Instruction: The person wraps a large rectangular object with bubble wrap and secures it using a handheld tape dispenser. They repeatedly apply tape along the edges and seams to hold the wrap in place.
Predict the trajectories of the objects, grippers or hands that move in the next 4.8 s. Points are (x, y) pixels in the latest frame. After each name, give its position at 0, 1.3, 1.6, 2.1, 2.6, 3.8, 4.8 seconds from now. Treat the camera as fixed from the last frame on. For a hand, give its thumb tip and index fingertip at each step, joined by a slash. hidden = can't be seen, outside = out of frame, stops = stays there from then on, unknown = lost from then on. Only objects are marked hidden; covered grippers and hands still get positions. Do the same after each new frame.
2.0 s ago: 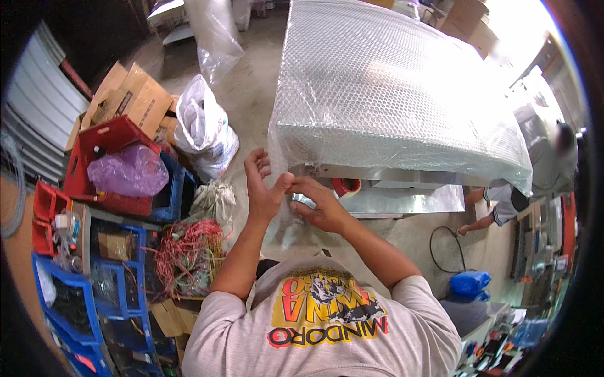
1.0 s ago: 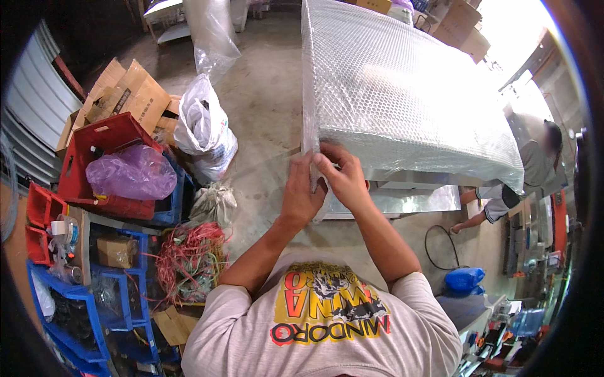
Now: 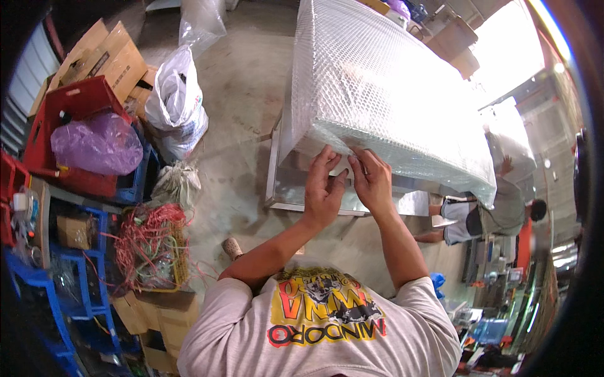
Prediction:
red handheld tape dispenser: (331, 183) (331, 183) (318, 180) (313, 185) (331, 253) (302, 270) (292, 198)
large bubble wrap sheet: (387, 99) (392, 106) (389, 116) (392, 113) (378, 111) (378, 111) (365, 92)
left hand: (342, 180)/(330, 148) (328, 145)/(277, 130) (329, 146)/(289, 139) (312, 163)/(289, 141) (275, 174)/(269, 148) (280, 245)/(283, 238) (320, 122)/(317, 122)
right hand: (353, 159)/(352, 150) (353, 171)/(363, 166) (313, 185)/(322, 171) (318, 192)/(320, 184) (334, 272)/(336, 261) (298, 293)/(309, 281) (271, 224)/(288, 232)

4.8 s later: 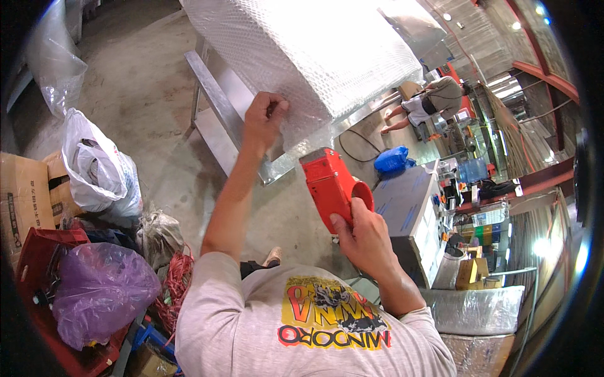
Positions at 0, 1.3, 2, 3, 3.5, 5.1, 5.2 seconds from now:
red handheld tape dispenser: (334, 188) (363, 161) (358, 126) (359, 114) (359, 108) (359, 119) (363, 126)
large bubble wrap sheet: (307, 52) (331, 68) (316, 49) (313, 45) (309, 44) (299, 41) (302, 40)
left hand: (287, 102)/(280, 103) (305, 142)/(316, 132) (277, 112)/(275, 114) (288, 141)/(305, 120) (298, 127)/(318, 108) (316, 113)/(330, 97) (316, 114)/(330, 99)
right hand: (336, 218)/(351, 214) (368, 177)/(372, 167) (363, 134)/(363, 124) (366, 126)/(369, 121) (364, 122)/(368, 115) (351, 108)/(357, 109) (353, 113)/(358, 114)

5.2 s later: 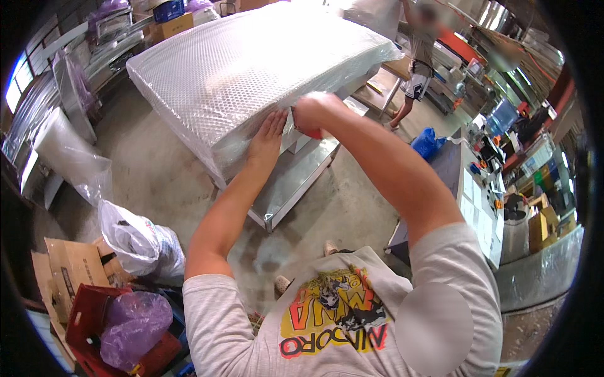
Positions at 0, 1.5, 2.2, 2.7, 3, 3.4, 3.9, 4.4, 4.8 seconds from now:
red handheld tape dispenser: (312, 131) (306, 114) (390, 223) (365, 219) (359, 217) (358, 164) (253, 58) (253, 36) (211, 40)
large bubble wrap sheet: (260, 75) (257, 67) (256, 74) (256, 74) (256, 74) (256, 74) (256, 74) (256, 74) (245, 79)
left hand: (277, 139)/(284, 119) (285, 130)/(285, 114) (275, 142)/(281, 120) (269, 152)/(261, 124) (295, 165)/(284, 139) (278, 284)/(264, 283) (226, 264)/(222, 266) (140, 120)/(146, 126) (142, 55)/(142, 64)
right hand: (300, 123)/(310, 120) (272, 123)/(278, 122) (387, 214)/(384, 215) (368, 217)/(364, 210) (361, 218)/(359, 206) (368, 170)/(361, 160) (260, 78)/(271, 46) (250, 55)/(267, 22) (207, 51)/(216, 22)

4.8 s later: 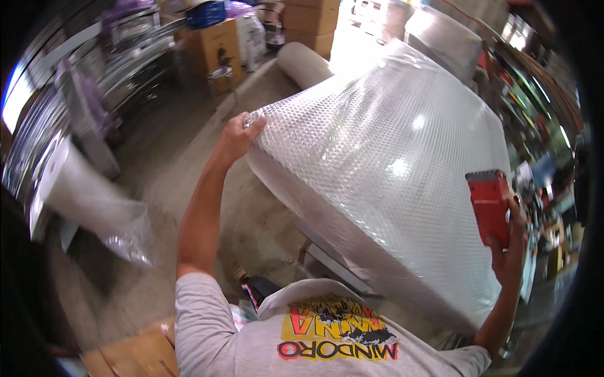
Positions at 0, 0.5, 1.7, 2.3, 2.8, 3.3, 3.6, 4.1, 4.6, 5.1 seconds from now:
red handheld tape dispenser: (491, 208) (410, 167) (183, 170) (206, 138) (206, 135) (206, 133) (212, 135) (220, 138) (219, 135) (216, 132)
large bubble wrap sheet: (392, 165) (398, 171) (391, 138) (367, 119) stops
left hand: (259, 115)/(252, 130) (265, 139)/(259, 145) (262, 146)/(261, 165) (223, 136)/(224, 142) (226, 142)/(222, 154) (220, 142)/(219, 147) (233, 147)/(233, 148) (245, 133)/(248, 151) (234, 134)/(235, 139) (235, 138)/(232, 141)
right hand: (491, 233)/(512, 199) (390, 196)/(444, 173) (168, 164)/(180, 188) (187, 134)/(199, 140) (195, 125)/(201, 136) (196, 127)/(199, 135) (205, 130)/(207, 136) (211, 132)/(213, 132) (209, 131)/(211, 130) (206, 129)/(208, 129)

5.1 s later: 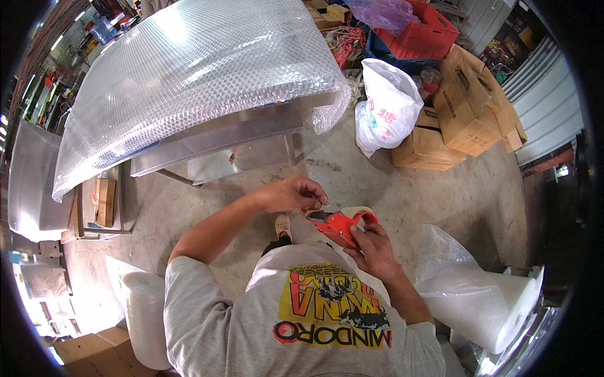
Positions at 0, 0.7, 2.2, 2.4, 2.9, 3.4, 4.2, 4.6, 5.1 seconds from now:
red handheld tape dispenser: (340, 226) (333, 237) (328, 215) (313, 196) (297, 150) (300, 147) (293, 138) (295, 141) (298, 153)
large bubble wrap sheet: (203, 77) (203, 77) (203, 77) (203, 77) (203, 77) (203, 77) (203, 77) (203, 77) (179, 82)
left hand: (319, 207)/(324, 207) (312, 215)/(325, 203) (311, 185)/(325, 179) (293, 138)/(306, 138) (268, 46)/(280, 44) (263, 69)/(270, 49) (266, 49)/(268, 37) (271, 115)/(266, 94) (236, 95)/(245, 96)
right hand: (347, 250)/(353, 226) (339, 261)/(348, 234) (333, 238)/(348, 205) (316, 220)/(328, 185) (300, 170)/(319, 138) (301, 165)/(319, 138) (296, 156)/(308, 128) (298, 154)/(308, 127) (303, 168)/(313, 140)

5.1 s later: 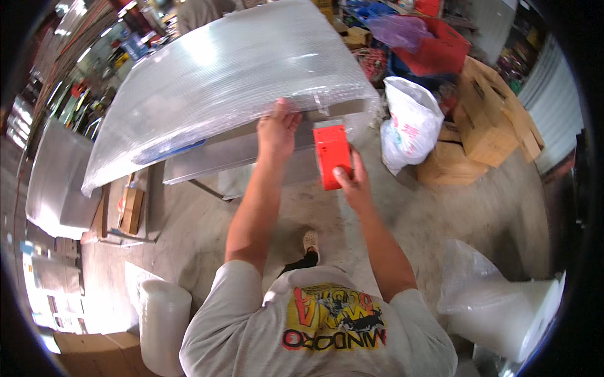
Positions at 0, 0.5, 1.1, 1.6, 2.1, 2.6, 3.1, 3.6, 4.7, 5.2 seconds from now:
red handheld tape dispenser: (333, 155) (334, 159) (328, 156) (335, 147) (370, 190) (395, 224) (370, 46) (315, 31) (382, 39) (416, 153)
large bubble wrap sheet: (231, 85) (228, 90) (245, 83) (226, 84) (226, 84) (226, 84) (249, 48) (308, 32) (310, 32) (293, 22)
left hand: (278, 103)/(286, 105) (289, 109)/(292, 111) (283, 112)/(287, 112) (283, 119)/(318, 110) (282, 126)/(314, 107) (318, 132)/(328, 128) (381, 131)/(368, 125) (362, 122)/(354, 119) (353, 110)/(354, 97) (352, 107)/(359, 97)
right hand: (338, 168)/(346, 144) (339, 173)/(345, 150) (332, 165)/(337, 146) (332, 137)/(332, 136) (316, 178)/(322, 178) (399, 218)/(400, 216) (382, 57)/(381, 33) (325, 37)/(312, 21) (394, 47)/(386, 33) (440, 151)/(425, 137)

